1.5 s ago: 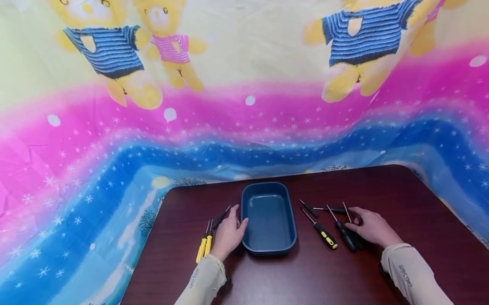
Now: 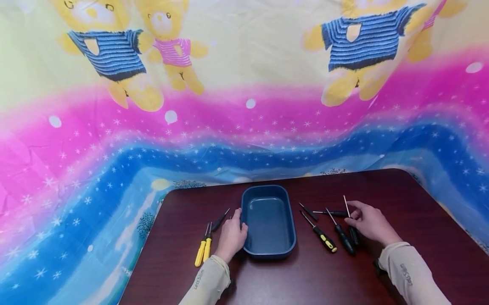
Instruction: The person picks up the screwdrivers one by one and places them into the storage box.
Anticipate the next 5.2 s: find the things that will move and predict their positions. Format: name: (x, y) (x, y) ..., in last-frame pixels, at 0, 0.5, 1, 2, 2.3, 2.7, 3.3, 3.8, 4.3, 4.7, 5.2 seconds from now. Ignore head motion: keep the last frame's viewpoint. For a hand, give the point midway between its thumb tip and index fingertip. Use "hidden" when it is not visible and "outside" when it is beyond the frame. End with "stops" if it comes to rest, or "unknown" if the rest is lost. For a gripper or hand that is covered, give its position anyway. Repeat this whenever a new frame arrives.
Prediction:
black-handled screwdriver: (351, 226) (344, 218) (330, 210) (289, 203) (275, 200) (263, 201) (256, 208) (257, 215) (258, 217) stops
right hand: (350, 213) (343, 204) (329, 197) (289, 188) (275, 186) (263, 188) (258, 195) (257, 203) (259, 206) stops

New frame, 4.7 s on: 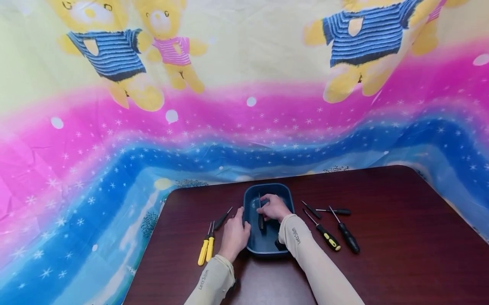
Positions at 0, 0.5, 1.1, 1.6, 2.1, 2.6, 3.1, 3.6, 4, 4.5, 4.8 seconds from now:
black-handled screwdriver: (261, 217) (261, 219) (258, 222) (253, 223) stops
right hand: (261, 205) (261, 207) (259, 209) (256, 212) (256, 212) (258, 202) (284, 182) (320, 194) (342, 212) (343, 225) (343, 226)

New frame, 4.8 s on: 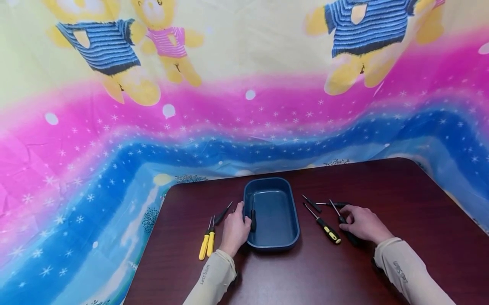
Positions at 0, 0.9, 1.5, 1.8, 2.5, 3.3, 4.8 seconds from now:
screwdriver with thick black handle: (345, 225) (339, 209) (323, 193) (315, 189) (298, 186) (273, 187) (260, 202)
right hand: (344, 220) (337, 205) (322, 188) (314, 185) (299, 181) (274, 182) (260, 197)

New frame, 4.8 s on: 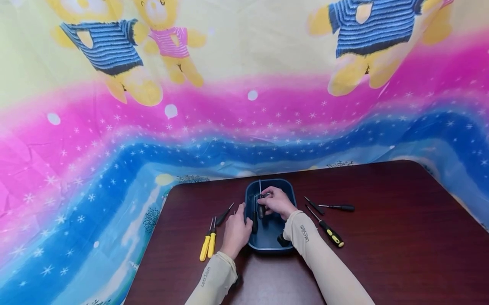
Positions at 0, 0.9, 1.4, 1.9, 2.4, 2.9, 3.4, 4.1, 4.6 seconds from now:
screwdriver with thick black handle: (261, 203) (262, 213) stops
right hand: (261, 198) (262, 207) (262, 208) (262, 210) (261, 210) (261, 209) (263, 206) (279, 184) (316, 195)

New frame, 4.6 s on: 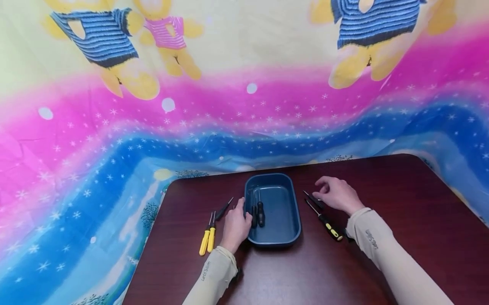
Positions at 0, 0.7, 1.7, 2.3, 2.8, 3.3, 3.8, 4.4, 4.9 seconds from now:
black and yellow screwdriver: (326, 223) (326, 223) (324, 215) (310, 198) (296, 193) (280, 190) (268, 194) (266, 202) (266, 202)
right hand: (316, 190) (323, 219) (322, 212) (309, 194) (295, 187) (281, 185) (268, 189) (267, 196) (267, 198)

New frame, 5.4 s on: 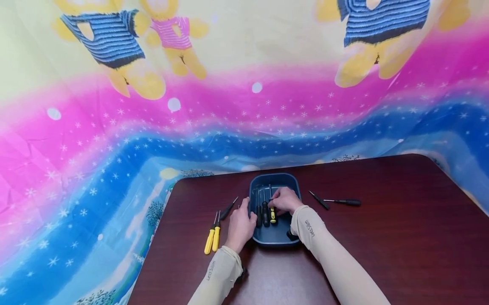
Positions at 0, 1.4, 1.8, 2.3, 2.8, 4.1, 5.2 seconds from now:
left hand: (254, 204) (254, 205) (254, 204) (254, 205) (254, 205) (254, 205) (214, 229)
right hand: (273, 203) (274, 205) (274, 204) (273, 200) (274, 191) (300, 191) (300, 192)

